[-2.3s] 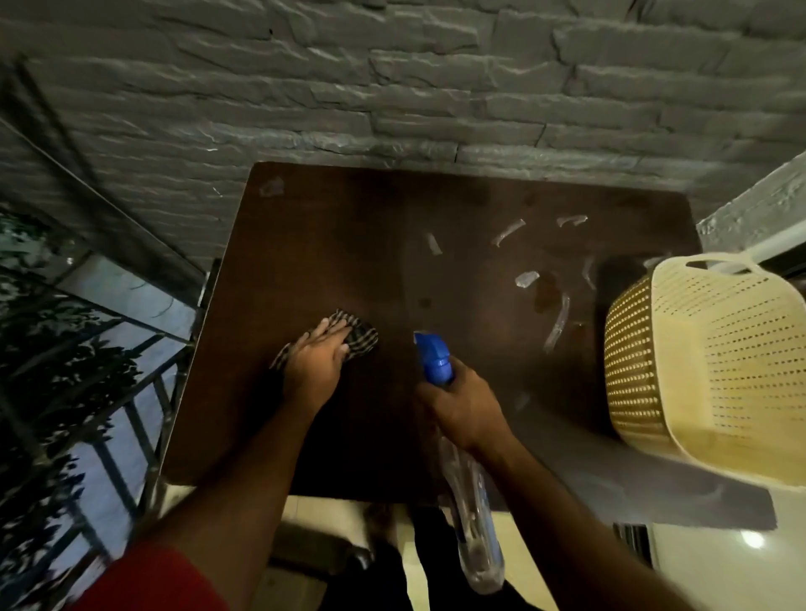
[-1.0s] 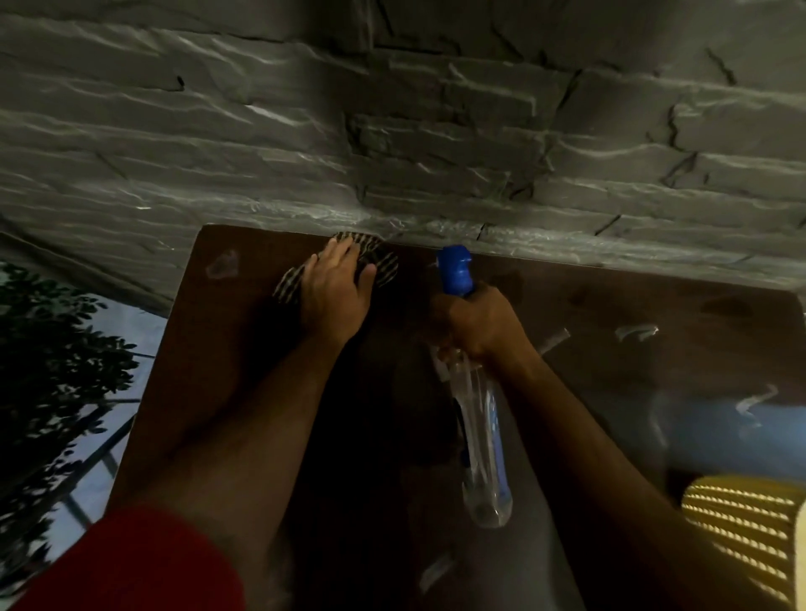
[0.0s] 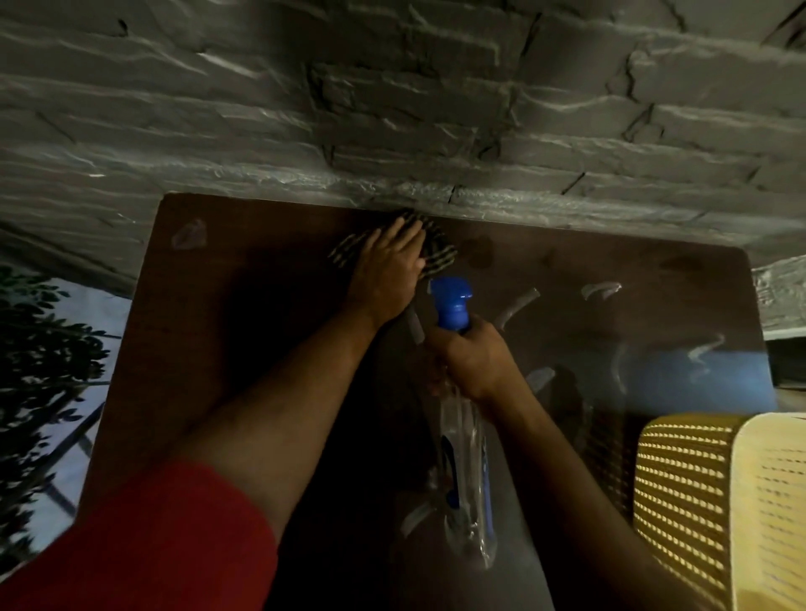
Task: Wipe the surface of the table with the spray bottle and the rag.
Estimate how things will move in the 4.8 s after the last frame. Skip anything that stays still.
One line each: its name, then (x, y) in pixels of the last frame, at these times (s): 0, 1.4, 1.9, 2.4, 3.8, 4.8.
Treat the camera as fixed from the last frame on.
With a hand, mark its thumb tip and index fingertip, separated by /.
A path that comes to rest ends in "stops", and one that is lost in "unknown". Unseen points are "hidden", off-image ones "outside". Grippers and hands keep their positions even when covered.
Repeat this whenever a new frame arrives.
checkered rag: (398, 244) (386, 267) (374, 293) (364, 276) (396, 363) (379, 441)
clear spray bottle with blue nozzle: (461, 426) (476, 518) (486, 523) (490, 556) outside outside
left hand: (412, 262)/(413, 234) (403, 275)/(415, 251) (392, 307)/(406, 282) (396, 295)/(404, 266) (414, 382)/(426, 352) (404, 459)/(413, 419)
right hand: (422, 338)/(431, 340) (431, 413)/(438, 404) (447, 431)/(453, 423) (449, 455)/(455, 449) (444, 589)/(463, 592) outside

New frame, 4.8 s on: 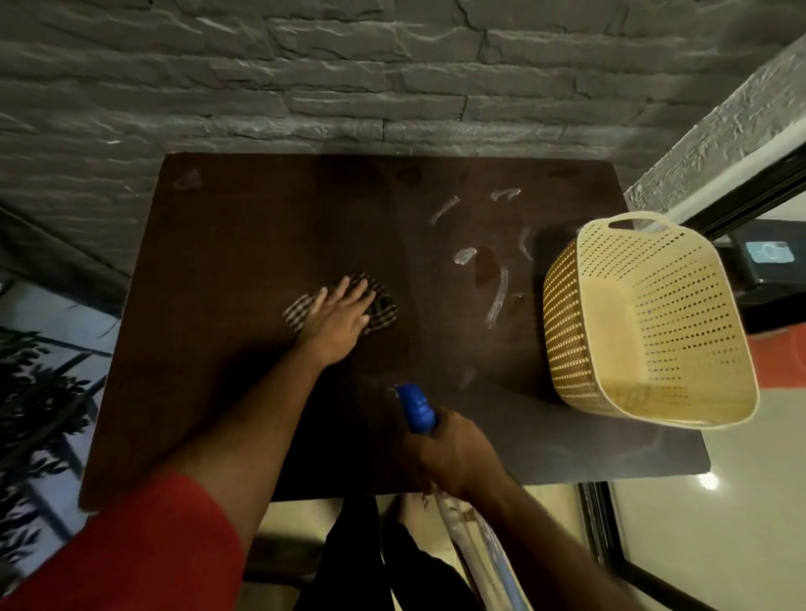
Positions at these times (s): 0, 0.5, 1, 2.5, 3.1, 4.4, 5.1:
checkered rag: (345, 306) (329, 328) (361, 332) (399, 435) (389, 478) (439, 479) (487, 414)
clear spray bottle with blue nozzle: (461, 517) (462, 529) (466, 558) (492, 601) (486, 576) (558, 451) (580, 417)
left hand: (365, 315)/(371, 291) (346, 336)/(353, 309) (380, 353)/(391, 326) (427, 469)/(433, 442) (415, 514)/(431, 482) (458, 453)/(474, 438) (499, 403)/(483, 390)
right hand: (400, 443)/(409, 436) (407, 454)/(417, 445) (413, 480)/(424, 462) (442, 526)/(449, 504) (433, 506)/(441, 482) (557, 449)/(578, 417) (600, 435)/(609, 377)

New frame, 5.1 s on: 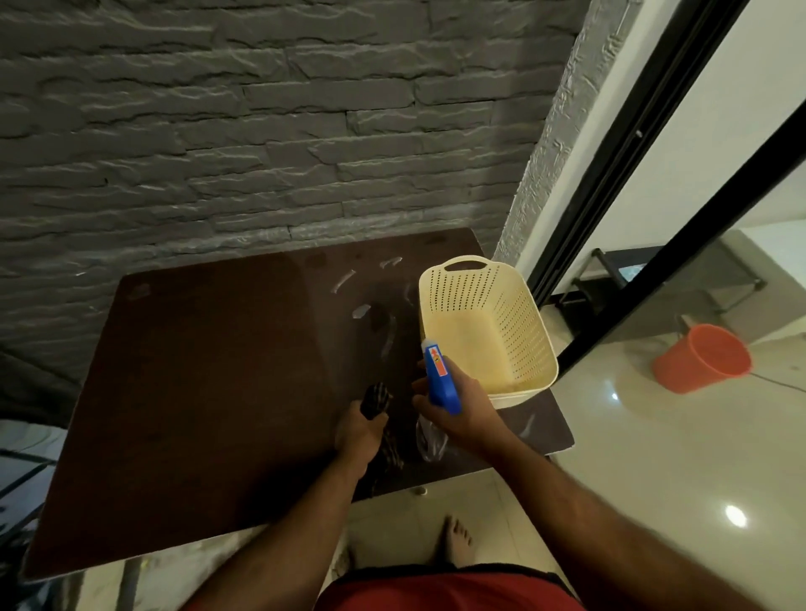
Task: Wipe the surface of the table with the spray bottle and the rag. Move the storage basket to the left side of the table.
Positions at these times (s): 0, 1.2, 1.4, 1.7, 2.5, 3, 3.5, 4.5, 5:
checkered rag: (380, 426) (402, 437) stops
cream perforated storage basket: (484, 331) (484, 331) (484, 331) (482, 335) (437, 294) (316, 270) (266, 293) (164, 307) (129, 310)
left hand: (384, 413)/(374, 406) (396, 352)/(382, 353) (427, 319)/(405, 320) (445, 328)/(431, 325) (377, 294)/(377, 273) (242, 263)/(251, 246) (190, 289)/(200, 267) (81, 303)/(95, 280) (51, 311)/(65, 293)
right hand: (415, 401)/(422, 362) (478, 357)/(462, 316) (513, 329)/(517, 293) (526, 340)/(533, 297) (494, 288)/(485, 265) (381, 258)/(369, 233) (328, 275)/(324, 256) (210, 297)/(213, 276) (168, 292)/(176, 276)

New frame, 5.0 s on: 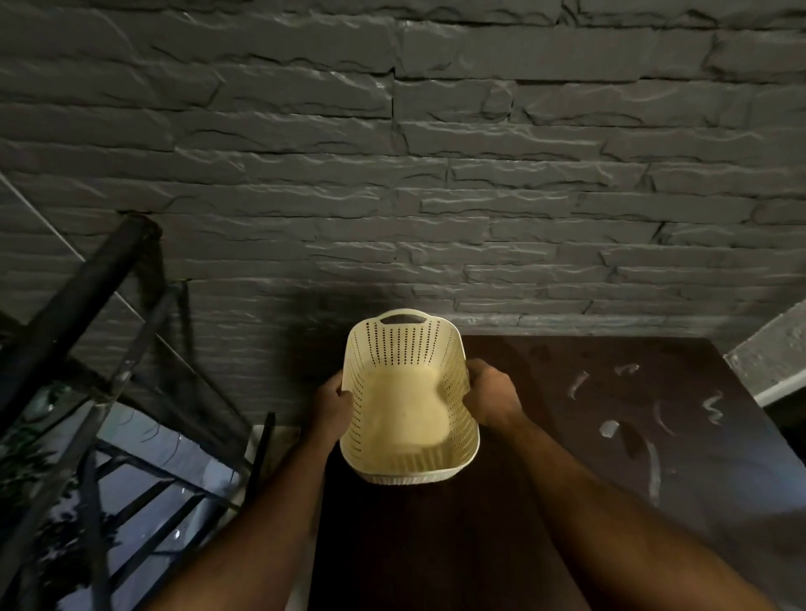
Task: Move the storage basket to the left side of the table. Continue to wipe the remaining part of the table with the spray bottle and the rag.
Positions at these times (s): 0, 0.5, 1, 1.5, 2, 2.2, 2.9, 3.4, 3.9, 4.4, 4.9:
checkered rag: outside outside outside outside outside outside outside outside outside outside (696, 602)
cream perforated storage basket: (407, 398) (386, 372) (392, 366) (395, 370) (397, 372) (399, 373) (389, 374) stops
left hand: (348, 391)/(351, 369) (334, 365)/(336, 348) (340, 359)/(341, 346) (343, 364)/(346, 349) (345, 364)/(346, 346) (347, 360)/(337, 344) (449, 367)/(453, 352) (671, 458)/(665, 434) (779, 570)/(751, 530) outside/(670, 574) (716, 597)/(666, 572)
right hand: (463, 392)/(461, 370) (434, 366)/(437, 347) (437, 359)/(440, 342) (441, 368)/(444, 348) (447, 368)/(447, 351) (448, 368)/(448, 352) (492, 387)/(510, 356) (733, 435)/(748, 416) outside outside outside

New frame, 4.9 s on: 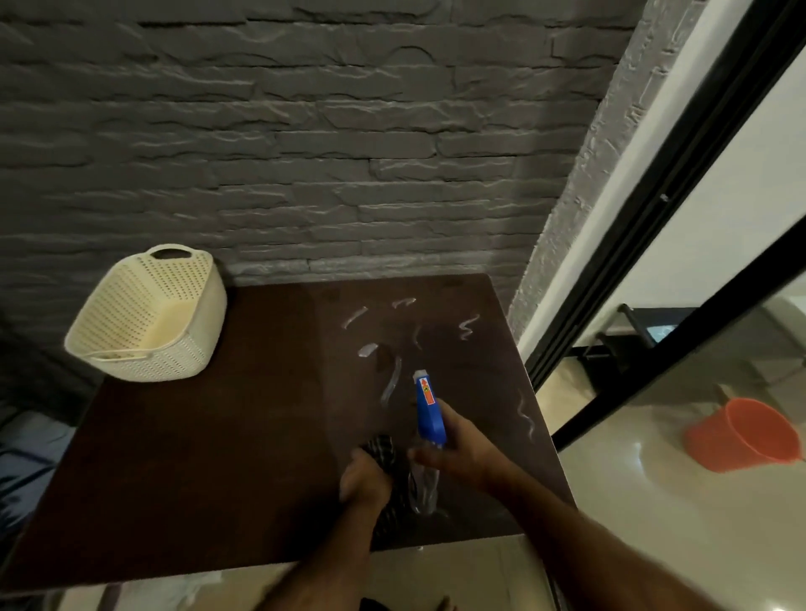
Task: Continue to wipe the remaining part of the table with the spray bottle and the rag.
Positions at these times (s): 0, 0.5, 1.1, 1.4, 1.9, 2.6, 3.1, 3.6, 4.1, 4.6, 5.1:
checkered rag: (383, 472) (346, 389) (273, 309) (284, 293) (293, 291) (313, 291) (336, 299) (331, 290) (359, 301) (345, 323) (356, 344)
clear spray bottle with blue nozzle: (427, 446) (391, 406) (356, 326) (349, 301) (356, 299) (376, 306) (375, 308) (393, 315) (385, 323) (385, 339) (379, 364)
left hand: (389, 463)/(362, 452) (337, 374)/(339, 372) (272, 299)/(264, 300) (280, 285)/(271, 287) (292, 282)/(280, 282) (322, 284)/(314, 287) (337, 295)/(332, 289) (341, 288)/(335, 284) (363, 304)/(364, 294) (344, 322)/(348, 314) (353, 344)/(355, 338)
right hand: (412, 450)/(411, 410) (374, 367)/(375, 350) (335, 299)/(338, 298) (324, 281)/(329, 285) (332, 287)/(333, 285) (356, 302)/(357, 305) (360, 300)/(360, 300) (377, 310)/(378, 312) (369, 318)/(370, 319) (367, 334)/(366, 331) (357, 356)/(357, 353)

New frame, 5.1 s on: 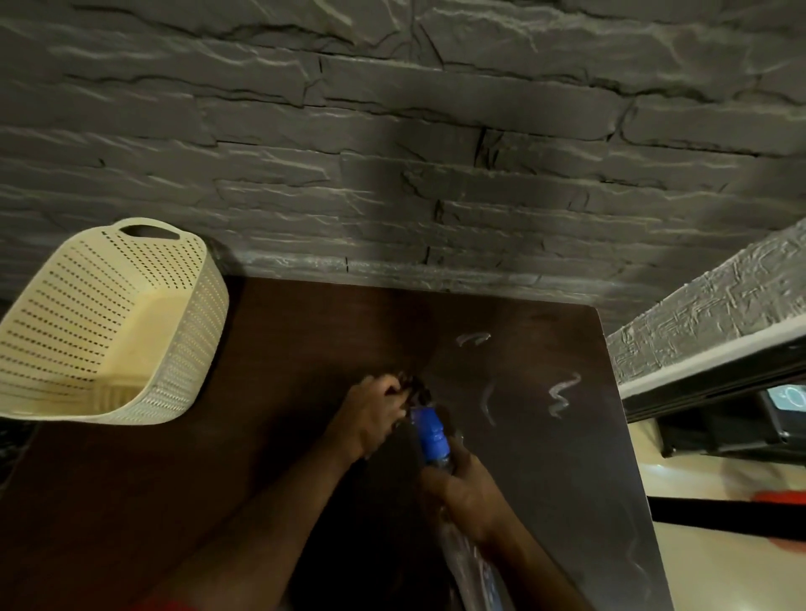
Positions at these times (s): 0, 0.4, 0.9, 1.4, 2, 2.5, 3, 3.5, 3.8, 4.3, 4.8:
checkered rag: (403, 394) (412, 376) (410, 423) (354, 407) (367, 415) (388, 439) (409, 436) (422, 468) (367, 470) (347, 547) (366, 550)
clear spray bottle with blue nozzle: (458, 532) (455, 541) (471, 558) outside outside outside outside outside outside outside outside
left hand: (400, 403)/(404, 389) (412, 387)/(416, 372) (400, 429)/(411, 413) (357, 422)/(359, 405) (369, 428)/(370, 407) (401, 449)/(403, 431) (413, 452)/(411, 436) (427, 507)/(428, 490) (368, 486)/(369, 464) (350, 559)/(354, 536) (376, 564)/(373, 537)
right hand: (417, 487)/(412, 452) (420, 499)/(413, 469) (439, 494)/(438, 472) (458, 545)/(452, 516) (454, 592)/(446, 548) outside/(435, 607) outside outside outside outside outside

